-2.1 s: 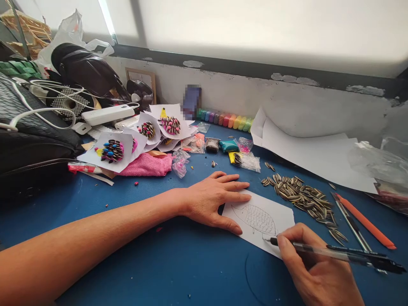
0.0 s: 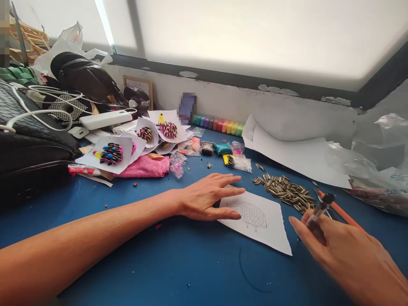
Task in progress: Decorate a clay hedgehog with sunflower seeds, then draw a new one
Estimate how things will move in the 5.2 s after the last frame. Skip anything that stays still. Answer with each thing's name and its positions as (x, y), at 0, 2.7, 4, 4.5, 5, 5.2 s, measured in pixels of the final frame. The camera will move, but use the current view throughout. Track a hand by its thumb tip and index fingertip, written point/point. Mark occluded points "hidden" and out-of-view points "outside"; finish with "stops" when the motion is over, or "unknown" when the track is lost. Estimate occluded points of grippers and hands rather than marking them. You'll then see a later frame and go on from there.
white paper with hedgehog drawing: (256, 218) hidden hidden (250, 216) (246, 214) (250, 211)
clear bag of gray clay: (240, 162) (240, 162) (241, 174) (241, 182) (241, 182) hidden
clear bag of yellow clay: (227, 159) (227, 159) (227, 159) (238, 158) (244, 151) (249, 168)
left hand: (238, 219)/(246, 193) (223, 185)/(225, 182) (240, 162)/(224, 173) (230, 157)/(232, 161) (248, 153)/(243, 152) (252, 168)/(247, 166)

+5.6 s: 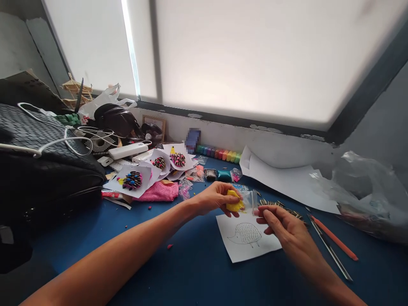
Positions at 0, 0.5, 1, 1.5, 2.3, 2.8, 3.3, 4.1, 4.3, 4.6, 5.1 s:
clear bag of yellow clay: (239, 201) (234, 197) (229, 196) (234, 197) (231, 198) (232, 199) (230, 197) (229, 203) (230, 203) (230, 200) (228, 194)
left hand: (247, 199)/(241, 199) (243, 194)/(236, 194) (240, 190)/(231, 193) (240, 194)/(238, 194) (239, 199)/(237, 196) (240, 200)/(239, 194) (239, 198)/(236, 192) (246, 201)/(233, 200) (243, 200)/(235, 202) (243, 205)/(236, 200) (232, 193)/(229, 191)
right hand: (262, 206)/(255, 212) (244, 194)/(243, 208) (237, 198)/(236, 204) (241, 195)/(248, 202) (239, 198)/(236, 199) (234, 201)/(231, 200) (237, 202)/(233, 200) (235, 205)/(235, 210) (237, 206)/(236, 211) (237, 204)/(235, 204) (234, 204)/(235, 206)

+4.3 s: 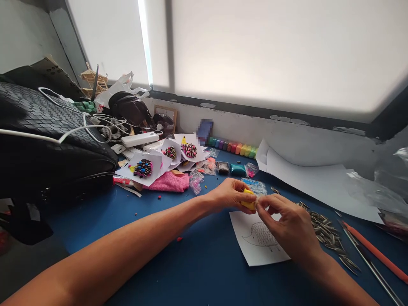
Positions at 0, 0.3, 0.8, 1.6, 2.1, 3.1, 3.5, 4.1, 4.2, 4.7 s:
white paper with hedgehog drawing: (260, 237) (260, 237) (260, 237) (266, 233) (271, 236) stops
clear bag of yellow clay: (249, 201) (250, 197) (245, 190) (228, 186) stops
small piece of yellow clay: hidden hidden (256, 202) (273, 241) (274, 238) (263, 240) (260, 244) stops
left hand: (268, 198)/(254, 200) (267, 204)/(256, 198) (249, 190)/(246, 187) (244, 216)/(245, 214) (257, 221)/(261, 221) (266, 232)/(274, 227) stops
right hand: (256, 204)/(254, 210) (257, 202)/(253, 203) (254, 202)/(254, 205) (282, 252)/(268, 241) (286, 254)/(271, 238) (275, 262)/(263, 241) (270, 267)/(260, 246) (278, 268)/(267, 246) (281, 264)/(270, 242) (277, 260)/(264, 245)

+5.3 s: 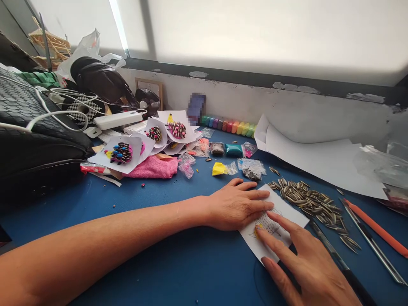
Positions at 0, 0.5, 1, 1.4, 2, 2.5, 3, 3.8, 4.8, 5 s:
right hand: (268, 256)/(259, 231) (261, 260)/(251, 236) (282, 255)/(270, 239) (275, 256)/(261, 240) (281, 253)/(267, 237) (279, 249)/(265, 235) (273, 252)/(261, 228) (273, 242)/(260, 219) (280, 247)/(269, 228) (280, 249)/(269, 229)

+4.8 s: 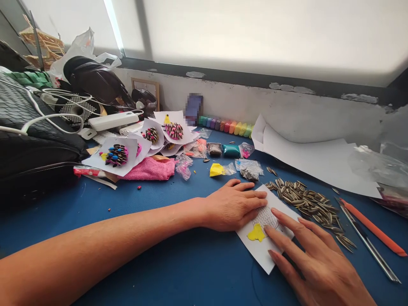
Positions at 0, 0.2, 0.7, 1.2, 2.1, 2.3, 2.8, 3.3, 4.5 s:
right hand: (277, 248)/(266, 229) (277, 249)/(266, 230) (278, 246)/(263, 235) (277, 255)/(266, 237) (283, 257)/(271, 246) (285, 250)/(271, 233) (263, 242)/(262, 242) (273, 236)/(271, 235) (278, 243)/(261, 226)

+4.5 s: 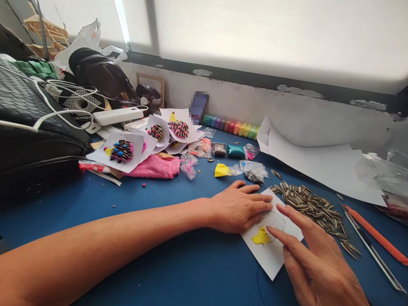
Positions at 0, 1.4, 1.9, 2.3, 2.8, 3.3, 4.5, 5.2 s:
right hand: (285, 247)/(267, 229) (289, 246)/(267, 228) (286, 248)/(266, 226) (281, 247)/(261, 229) (293, 245)/(312, 269) unknown

